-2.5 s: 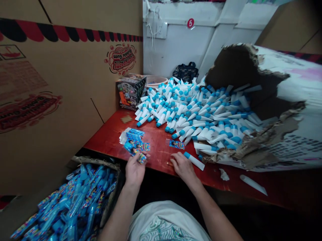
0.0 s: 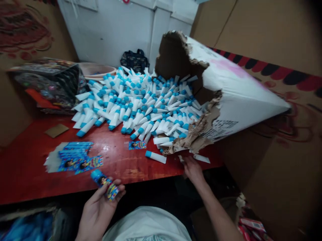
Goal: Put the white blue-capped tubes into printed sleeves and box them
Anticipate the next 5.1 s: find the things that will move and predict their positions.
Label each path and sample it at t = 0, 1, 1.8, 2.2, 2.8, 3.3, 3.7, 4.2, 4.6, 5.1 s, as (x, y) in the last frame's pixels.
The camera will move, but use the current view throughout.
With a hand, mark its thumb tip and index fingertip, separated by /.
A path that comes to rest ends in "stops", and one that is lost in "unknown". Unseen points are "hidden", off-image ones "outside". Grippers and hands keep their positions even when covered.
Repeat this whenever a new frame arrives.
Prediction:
tube in blue printed sleeve: (105, 184) (20, 229) hidden hidden hidden hidden hidden hidden hidden hidden
white tube with blue cap: (156, 157) (156, 157) (156, 157) (151, 159) (107, 191) (90, 181) (116, 163) (114, 167) (113, 167) (111, 169)
blue printed sleeve: (137, 145) (137, 145) (130, 150) (128, 160) (128, 160) (126, 174) (137, 170) (114, 172) (104, 183) (83, 183)
left hand: (111, 185)/(112, 180) (36, 222)/(32, 215) outside (100, 201)/(106, 189) (106, 184)/(108, 183) (91, 173)/(94, 171) (110, 162)/(105, 150) (108, 172)/(111, 171) (96, 174)/(99, 181) (76, 176)/(79, 188)
right hand: (185, 162)/(182, 158) (180, 160)/(182, 162) (128, 161)/(126, 156) (149, 162)/(145, 153) (115, 201)/(96, 201) (131, 183)/(128, 166) (135, 170)/(131, 168) (118, 177)/(122, 179) (108, 176)/(115, 185) (114, 173)/(108, 164)

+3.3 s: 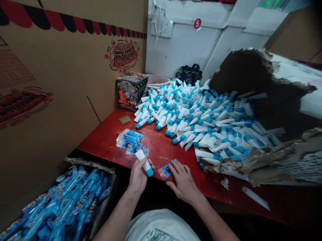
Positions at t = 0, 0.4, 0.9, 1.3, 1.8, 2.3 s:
white tube with blue cap: (144, 163) (162, 157) (161, 160) (161, 159) (156, 161) (170, 166)
blue printed sleeve: (166, 171) (178, 171) (161, 164) (153, 170) (139, 163) (145, 165)
left hand: (146, 157)/(147, 157) (159, 154)/(156, 144) (158, 162)/(159, 162) (150, 160)/(150, 166) (135, 155)/(137, 165) (140, 157)/(142, 163)
right hand: (169, 181)/(168, 165) (177, 171)/(172, 168) (163, 169)/(165, 173) (158, 165)/(160, 176) (158, 165)/(154, 156) (167, 172)/(172, 159)

